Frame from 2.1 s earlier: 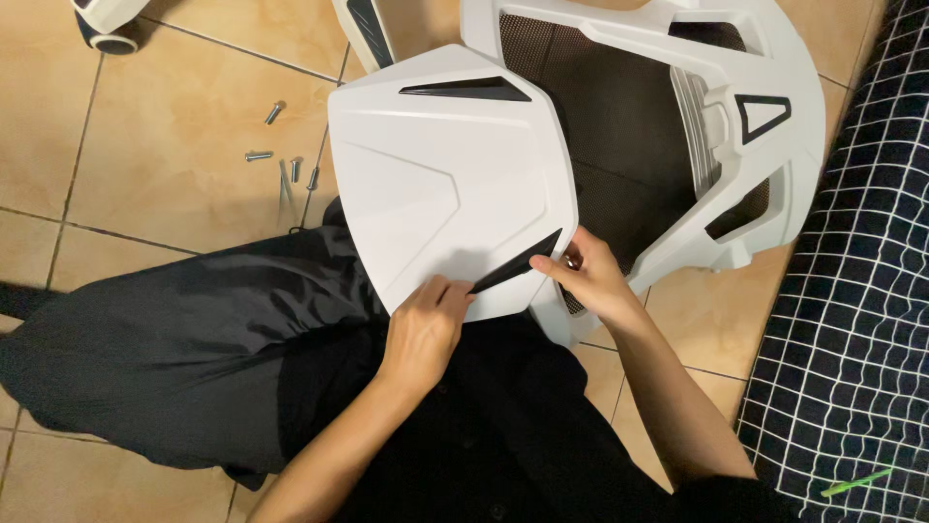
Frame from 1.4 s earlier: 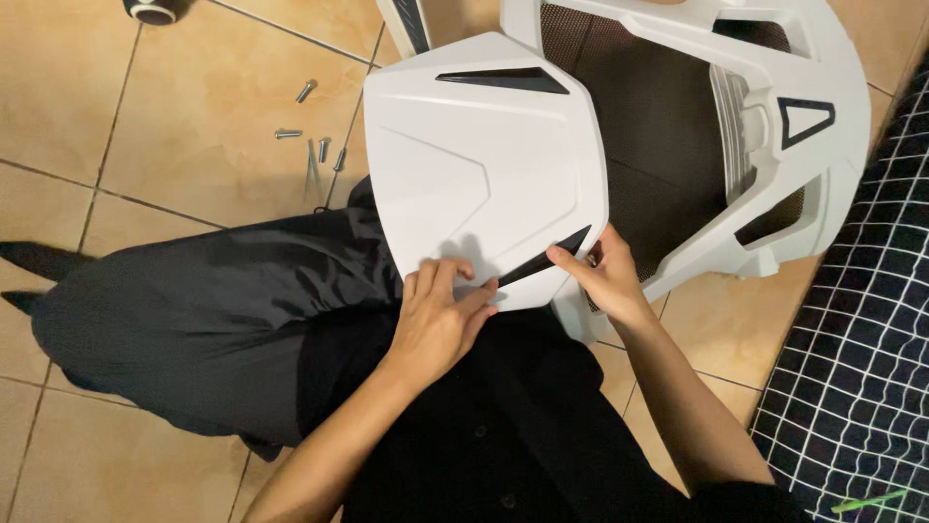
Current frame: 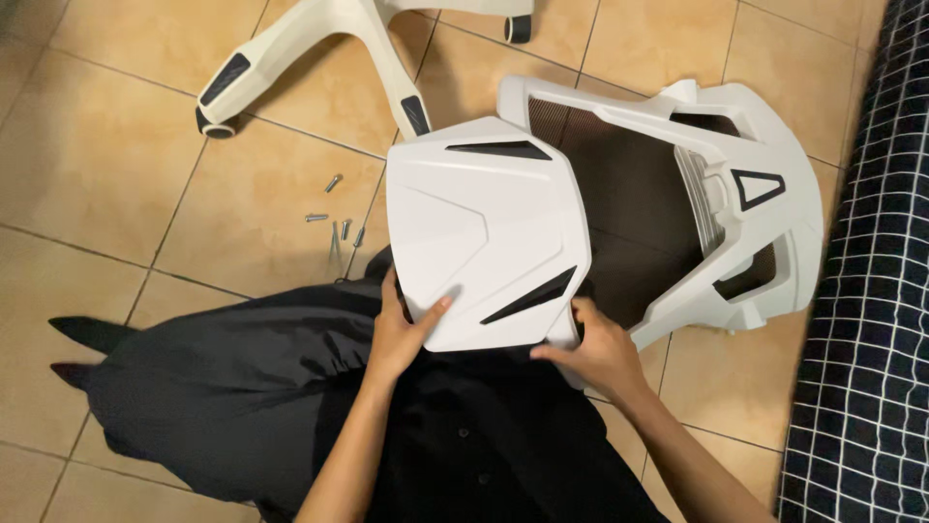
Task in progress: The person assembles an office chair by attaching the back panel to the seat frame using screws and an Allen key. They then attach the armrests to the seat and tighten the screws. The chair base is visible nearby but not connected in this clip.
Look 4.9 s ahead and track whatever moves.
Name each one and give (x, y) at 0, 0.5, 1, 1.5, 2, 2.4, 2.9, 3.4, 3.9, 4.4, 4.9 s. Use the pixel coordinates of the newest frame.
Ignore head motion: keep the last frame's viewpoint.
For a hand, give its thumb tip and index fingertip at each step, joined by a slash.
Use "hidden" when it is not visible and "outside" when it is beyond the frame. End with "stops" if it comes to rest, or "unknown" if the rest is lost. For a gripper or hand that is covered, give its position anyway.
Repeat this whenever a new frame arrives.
white mesh chair backrest with headrest: (624, 211) (643, 203) (803, 284) (736, 183) hidden hidden hidden hidden hidden hidden hidden
left hand: (448, 299)/(388, 265) (380, 349)/(395, 252) (773, 385)/(733, 357) (733, 445)/(703, 425) unknown
right hand: (534, 353)/(567, 302) (561, 334)/(579, 310) outside (735, 238)/(712, 226) outside unknown

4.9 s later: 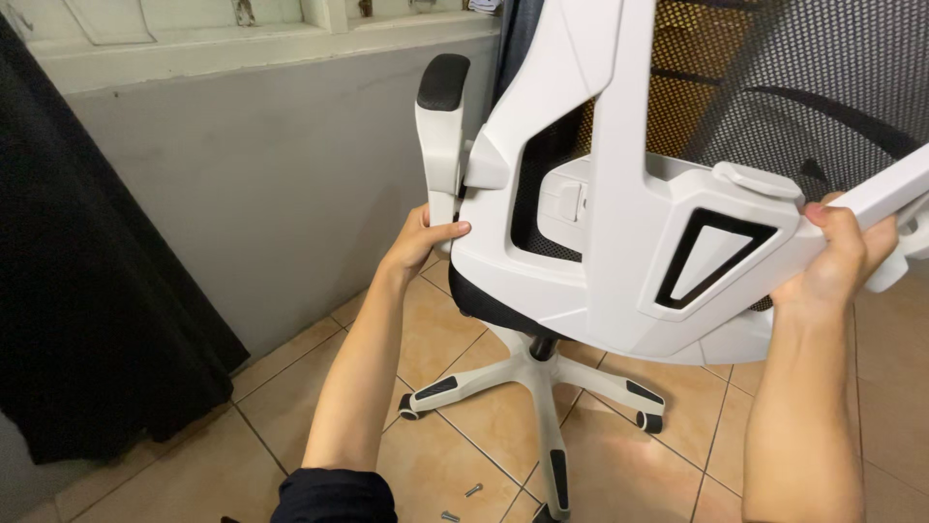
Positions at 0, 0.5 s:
black chair seat with white armrests: (537, 291) (569, 305)
left hand: (463, 225)/(464, 209) (495, 192)/(445, 158)
right hand: (816, 220)/(840, 215) (796, 228)/(834, 209)

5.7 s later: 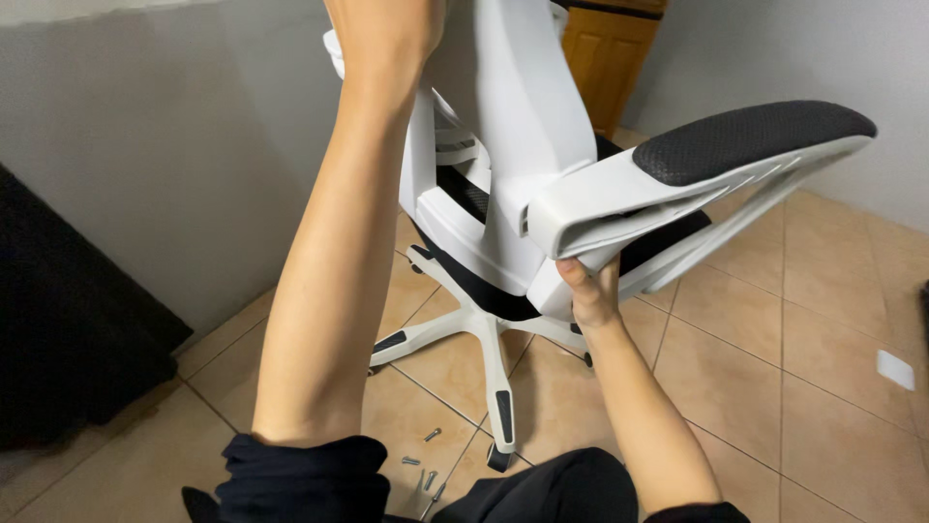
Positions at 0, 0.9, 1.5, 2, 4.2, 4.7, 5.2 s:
white mesh chair backrest with headrest: (486, 123) (398, 62) (469, 43) (484, 64) hidden (452, 205) (442, 212)
black chair seat with white armrests: (595, 240) (602, 230) (643, 227) (639, 224) (590, 230) stops
silver screw: (433, 433) (433, 433) (433, 433) (433, 433) (433, 433) (520, 253) (501, 239)
right hand: (569, 263)/(574, 226) (500, 232)/(508, 209) (488, 246)/(499, 205) (491, 251)/(501, 207) (442, 430)/(437, 430) (520, 270)/(530, 261) (497, 246)/(503, 243)

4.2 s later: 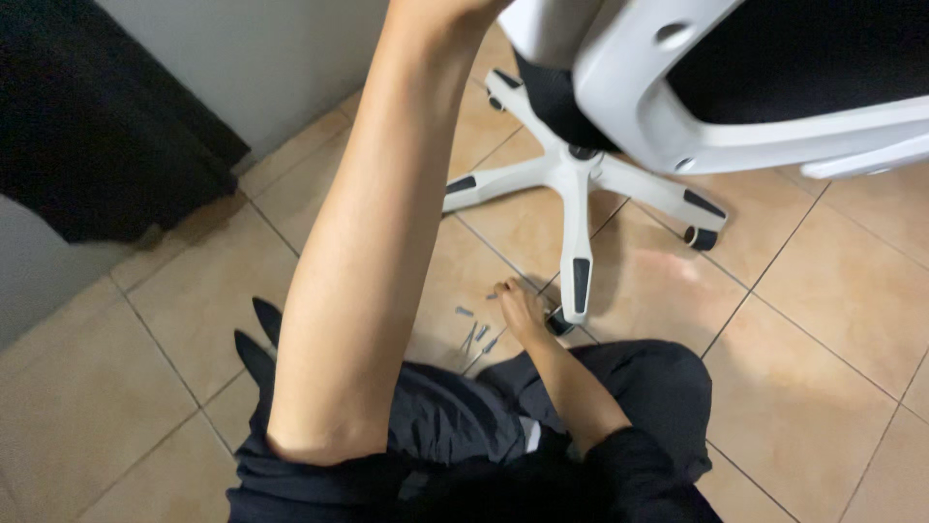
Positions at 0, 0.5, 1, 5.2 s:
silver screw: (492, 296) (681, 67) (647, 29) hidden
silver screw: (489, 346) (489, 346) (489, 346) (485, 266)
metal Allen key: hidden (532, 406) (532, 406) (524, 279)
right hand: (503, 293)/(498, 291) (658, 105)/(683, 87) (628, 49)/(641, 45) (487, 259)/(483, 254)

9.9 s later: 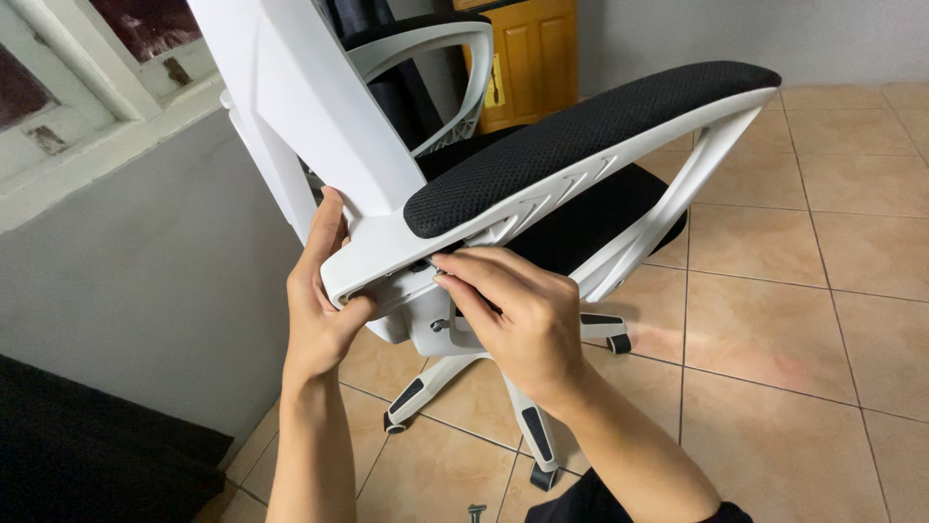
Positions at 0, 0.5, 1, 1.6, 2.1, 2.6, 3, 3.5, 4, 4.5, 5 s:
white mesh chair backrest with headrest: (312, 123) (323, 124) (314, 135) (300, 159) (312, 181) (334, 198) (357, 204) (346, 201) (357, 212) (342, 206) (333, 224)
black chair seat with white armrests: (566, 225) (566, 225) (566, 225) (566, 225) (545, 244) (551, 250) (541, 243) (542, 244) (540, 256) (537, 259) (521, 271)
silver screw: (437, 270) (426, 270) (415, 272) (423, 274) (472, 257) stops
metal Allen key: hidden hidden hidden hidden (528, 353) (540, 344) (549, 338) (560, 329) (540, 342) (521, 354) (481, 370)
left hand: (360, 302)/(336, 192) (366, 305)/(348, 195) (361, 308)/(340, 197) (357, 316)/(326, 205) (399, 311)/(347, 201) (470, 300)/(379, 209) (535, 300)/(426, 198) (499, 285)/(401, 223) (452, 284)/(377, 231) (428, 312)/(357, 257) (468, 377)/(494, 363)
right hand: (443, 275)/(446, 252) (431, 271)/(436, 255) (415, 270)/(421, 251) (406, 298)/(425, 267) (474, 352)/(500, 316) (454, 347)/(544, 282) (492, 297)/(569, 268) (542, 337)/(558, 282) (533, 452)/(518, 453) (524, 360)/(523, 343) (514, 378)/(514, 379)

